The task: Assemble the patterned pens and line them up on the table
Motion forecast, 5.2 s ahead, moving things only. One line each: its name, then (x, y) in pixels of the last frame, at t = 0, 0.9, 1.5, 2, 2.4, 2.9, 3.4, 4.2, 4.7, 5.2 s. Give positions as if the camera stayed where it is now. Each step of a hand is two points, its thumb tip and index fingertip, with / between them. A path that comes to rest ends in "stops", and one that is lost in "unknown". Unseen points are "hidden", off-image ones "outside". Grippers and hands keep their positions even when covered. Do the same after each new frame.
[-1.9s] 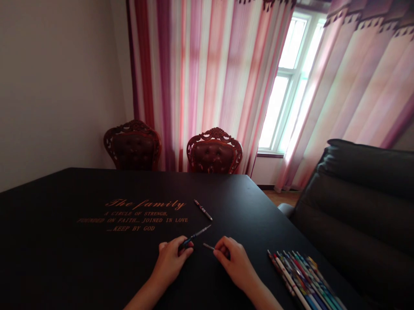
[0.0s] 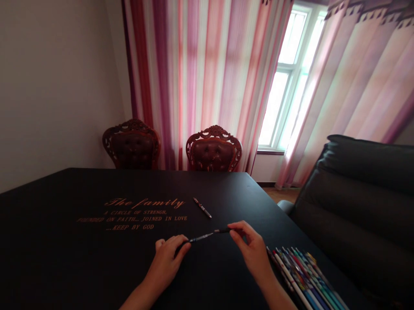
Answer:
blue patterned pen barrel: (186, 243) (190, 247) (194, 252) (195, 251) (195, 251) (199, 249) (196, 238) (197, 241) (200, 244) (274, 269)
black pen grip sleeve: (224, 231) (216, 241) (210, 251) (209, 250) (209, 249) (214, 246) (215, 238) (212, 243) (215, 250) hidden
slim pen tip section: (232, 229) (222, 239) hidden hidden hidden hidden (221, 238) (218, 245) hidden hidden
left hand: (191, 243)/(191, 249) (194, 248)/(194, 255) (196, 254)/(197, 259) (196, 254)/(196, 260) (195, 253)/(196, 259) (196, 253)/(198, 255) (179, 229)/(187, 232) (180, 234)/(183, 234) (179, 231)/(185, 232) (180, 233)/(187, 236)
right hand: (233, 230)/(229, 228) (223, 239)/(220, 239) (217, 242)/(221, 261) (217, 245)/(220, 257) (217, 247)/(219, 253) (221, 236)/(224, 259) (223, 234)/(220, 247) (218, 241)/(215, 252) (220, 254)/(218, 254) (290, 297)/(292, 306)

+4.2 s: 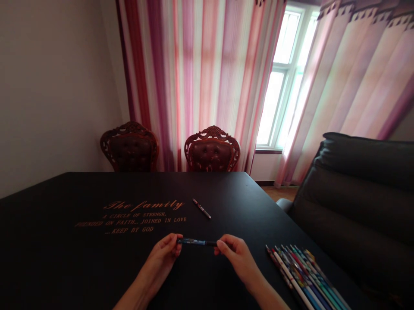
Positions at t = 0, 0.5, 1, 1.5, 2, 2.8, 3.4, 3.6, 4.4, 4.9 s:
blue patterned pen barrel: (195, 242) (199, 245) (272, 267) stops
dark pink patterned pen barrel: (202, 209) (202, 209) (202, 209) (202, 209) (195, 207) (189, 256) (192, 255) stops
left hand: (180, 236)/(182, 236) (178, 233)/(184, 233) (179, 235)/(186, 238) (180, 235)/(188, 240) (181, 237)/(188, 241) (191, 258)/(194, 257) (193, 254)/(196, 260) (194, 255)/(196, 260) stops
right hand: (217, 241)/(215, 253) (219, 254)/(218, 254) (289, 295)/(291, 303) (267, 280)/(268, 281) (203, 225)/(206, 217) (206, 242)/(207, 259) (208, 251)/(210, 258) (209, 253)/(211, 257) (209, 253)/(208, 252) (210, 254)/(209, 253)

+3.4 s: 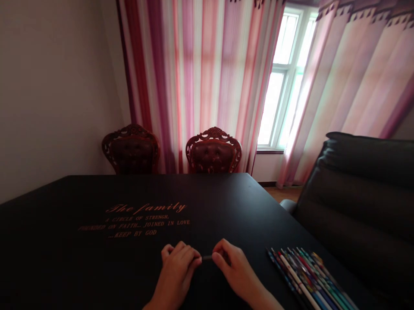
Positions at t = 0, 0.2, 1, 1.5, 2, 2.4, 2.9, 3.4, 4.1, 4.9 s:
dark pink patterned pen barrel: (198, 259) (198, 260) (198, 258) (198, 257) (192, 256) (181, 242) (187, 251) (181, 255) (171, 263) (180, 258)
dark ink refill: hidden hidden hidden hidden hidden (208, 240) (199, 257) (201, 256) (203, 256) (205, 256)
gray pen grip sleeve: (207, 257) (208, 258) (207, 258) (207, 257) (210, 254) (227, 239) (225, 245) (226, 240) (206, 265) (198, 263)
slim pen tip section: hidden hidden hidden hidden hidden hidden hidden (235, 238) (214, 266) (217, 265)
left hand: (199, 258)/(201, 265) (199, 259)/(202, 264) (197, 259)/(201, 261) (197, 258)/(201, 261) (195, 258)/(198, 255) (173, 249)/(186, 247) (186, 253)/(190, 251) (187, 260)/(192, 259) (205, 263)/(209, 260) (195, 263)/(198, 260)
right hand: (214, 255)/(216, 262) (214, 257)/(217, 261) (215, 257)/(214, 256) (216, 257)/(215, 257) (216, 250)/(216, 263) (228, 243)/(226, 242) (226, 246)/(223, 245) (229, 241)/(227, 240) (210, 270)/(208, 265) (221, 257)/(221, 258)

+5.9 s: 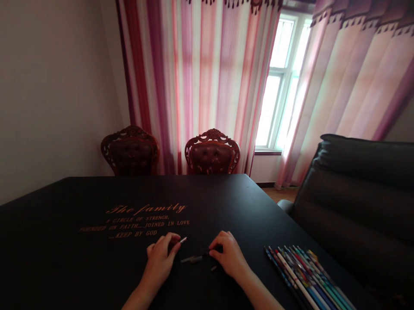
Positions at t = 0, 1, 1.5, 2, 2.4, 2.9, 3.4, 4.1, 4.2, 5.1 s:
dark pink patterned pen barrel: (179, 243) (182, 242) (186, 245) (192, 252) (180, 245) (184, 251) (186, 252) (193, 249) stops
dark ink refill: (195, 257) (202, 241) (204, 242) (205, 247) (191, 227) (199, 237) (200, 237) (203, 242) (203, 242) (205, 246)
gray pen grip sleeve: (197, 259) (197, 259) (197, 259) (197, 259) (197, 259) (199, 253) (202, 255) (221, 235) stops
slim pen tip section: (214, 268) (214, 268) (214, 268) (214, 268) (217, 264) (213, 249) (214, 250) (230, 232) stops
left hand: (178, 243)/(180, 242) (181, 244)/(185, 244) (183, 247)/(189, 247) (189, 251)/(195, 253) (187, 248)/(187, 244) (194, 258)/(193, 258) (198, 257)/(197, 259) (195, 249)/(197, 259) (195, 249)/(197, 260) (196, 251)/(196, 263)
right hand: (213, 251)/(211, 250) (222, 241)/(221, 246) (222, 237)/(220, 243) (217, 241)/(214, 245) (222, 268)/(219, 259) (221, 255)/(219, 255) (220, 251)/(215, 248) (229, 234)/(230, 234) stops

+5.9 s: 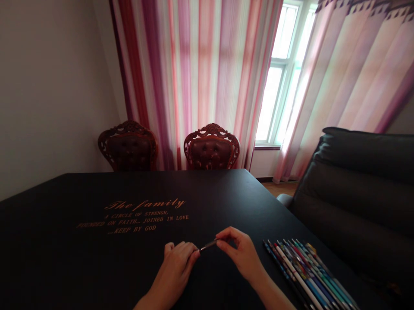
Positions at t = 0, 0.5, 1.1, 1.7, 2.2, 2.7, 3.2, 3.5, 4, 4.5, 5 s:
dark pink patterned pen barrel: (196, 251) (197, 254) (196, 252) (196, 252) (196, 251) (197, 252) (196, 239) (197, 236) (193, 240) (271, 261) (271, 260)
gray pen grip sleeve: (210, 245) (209, 250) (207, 248) (207, 248) (207, 248) (206, 249) (215, 234) (215, 235) (211, 247) hidden hidden
slim pen tip section: (218, 241) hidden hidden hidden hidden hidden (223, 232) (222, 235) hidden hidden hidden
left hand: (199, 250)/(200, 262) (201, 254)/(201, 264) (199, 254)/(199, 262) (198, 254)/(199, 261) (198, 255)/(199, 261) (196, 256)/(200, 253) (184, 233)/(189, 235) (182, 235)/(184, 231) (176, 228)/(182, 229) (190, 238)/(192, 239) (189, 239)/(192, 240)
right hand: (218, 242)/(216, 239) (216, 241)/(219, 255) (217, 243)/(218, 252) (216, 243)/(218, 252) (216, 243)/(217, 252) (213, 244)/(215, 257) (223, 235)/(221, 236) (222, 235)/(221, 240) (219, 249)/(218, 251) (288, 291)/(289, 299) (288, 287)/(317, 266)

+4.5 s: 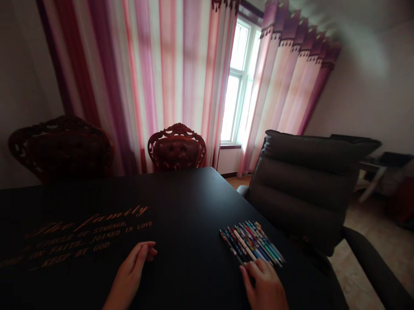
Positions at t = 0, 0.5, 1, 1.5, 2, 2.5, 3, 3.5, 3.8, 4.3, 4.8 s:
bunch of patterned pens: (253, 243) (249, 244) (238, 238) (240, 228) (230, 226) (151, 211) (145, 213) (148, 219) stops
black and orange patterned pen: hidden hidden hidden hidden hidden hidden hidden (136, 232) (136, 232) (145, 233) (169, 249)
left hand: (150, 246)/(155, 246) (150, 247)/(155, 247) (150, 247)/(157, 251) (148, 249)/(157, 253) (149, 250)/(156, 256) (149, 249)/(157, 255) (149, 248)/(157, 254) (149, 251)/(155, 250) (149, 252)/(155, 251) (142, 252)/(145, 246) (155, 254)/(155, 255)
right hand: (241, 267)/(242, 273) (242, 263)/(261, 239) (242, 247)/(243, 229) (247, 241)/(242, 220) (241, 238)/(229, 218) (150, 215)/(150, 207) (145, 227)/(151, 204) (172, 231)/(172, 219) (163, 238)/(161, 234) (171, 224)/(172, 232) (187, 227)/(189, 241)

